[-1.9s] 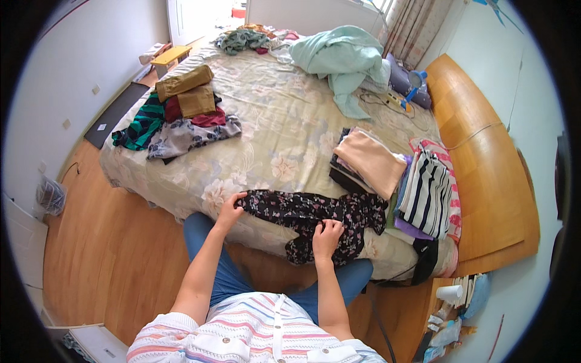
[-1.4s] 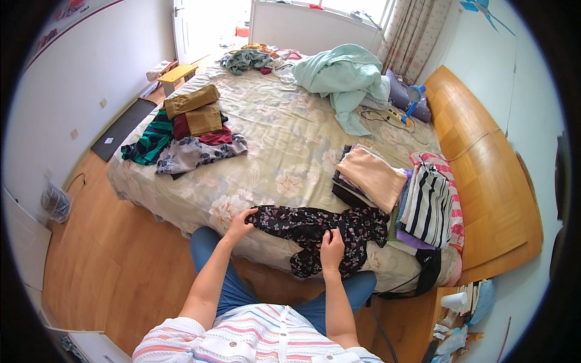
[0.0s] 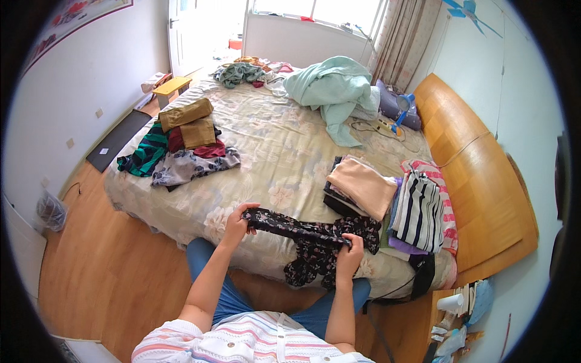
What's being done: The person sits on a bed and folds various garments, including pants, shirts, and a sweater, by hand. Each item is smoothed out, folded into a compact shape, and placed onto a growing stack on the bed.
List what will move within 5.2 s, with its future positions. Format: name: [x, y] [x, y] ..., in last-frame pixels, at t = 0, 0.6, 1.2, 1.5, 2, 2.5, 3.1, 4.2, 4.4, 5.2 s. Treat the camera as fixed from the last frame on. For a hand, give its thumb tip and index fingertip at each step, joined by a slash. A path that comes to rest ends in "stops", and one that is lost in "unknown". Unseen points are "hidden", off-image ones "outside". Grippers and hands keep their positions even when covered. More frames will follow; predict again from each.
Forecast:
black floral skirt: [313, 240] [292, 320] [322, 43] [298, 111] [264, 199] [266, 204] [265, 203] [263, 199] [274, 189] [266, 191]
left hand: [248, 220]/[258, 207] [215, 243]/[250, 245] outside [222, 99]/[228, 95] [216, 259]/[223, 249] [216, 274]/[223, 260] [212, 259]/[213, 253] [225, 174]/[223, 176] [233, 193]/[225, 193] [205, 201]/[201, 200]
right hand: [347, 244]/[346, 237] [430, 323]/[406, 321] outside [359, 108]/[355, 102] [308, 270]/[304, 261] [311, 286]/[304, 273] [308, 272]/[301, 267] [313, 182]/[312, 179] [323, 199]/[324, 204] [334, 217]/[336, 222]

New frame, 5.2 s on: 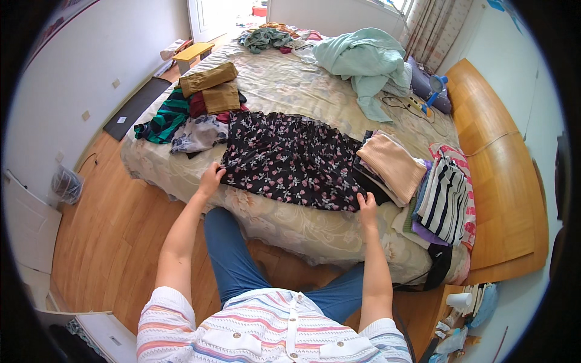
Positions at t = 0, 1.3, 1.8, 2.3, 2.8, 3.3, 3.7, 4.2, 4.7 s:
black floral skirt: [290, 161] [286, 188] [302, 190] [300, 190] [298, 190] [293, 213] [307, 183] [302, 189] [309, 188]
left hand: [224, 170]/[220, 168] [205, 181]/[199, 179] [200, 186]/[195, 184] [197, 187]/[187, 184] [187, 177]/[190, 174] [173, 186]/[177, 172] [228, 137]/[224, 130] [200, 178]/[199, 176] [196, 137]/[203, 136]
right hand: [359, 194]/[361, 198] [347, 198]/[351, 192] [402, 218]/[414, 216] [343, 249]/[345, 249] [380, 248]/[380, 250] [387, 271]/[386, 269] [398, 198]/[398, 193] [384, 241]/[375, 240] [411, 232]/[405, 225]

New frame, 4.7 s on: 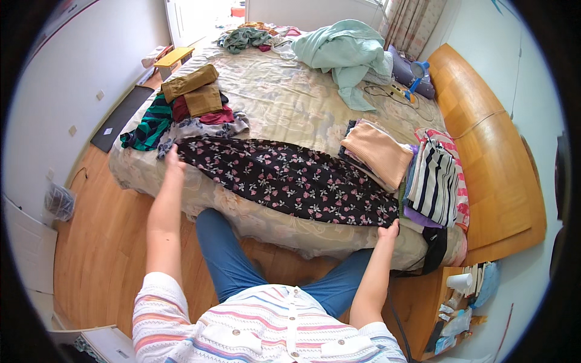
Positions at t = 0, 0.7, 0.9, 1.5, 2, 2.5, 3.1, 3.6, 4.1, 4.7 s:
black floral skirt: [290, 181] [277, 194] [283, 195] [305, 199] [282, 190] [281, 192] [278, 188] [332, 197] [384, 138] [363, 153]
left hand: [174, 142]/[181, 141] [153, 143]/[160, 144] [169, 136]/[173, 140] [288, 220]/[293, 213] [226, 181]/[230, 181] [236, 187]/[228, 183] [241, 190]/[239, 186] [291, 141]/[296, 142] [351, 121]/[351, 121] [275, 192]/[277, 190]
right hand: [397, 216]/[391, 209] [388, 236]/[381, 229] [393, 236]/[386, 228] [393, 229]/[387, 230] [241, 202]/[247, 185] [328, 218]/[330, 216] [313, 210]/[310, 209] [400, 178]/[393, 178] [420, 156]/[420, 162] [355, 156]/[355, 145]

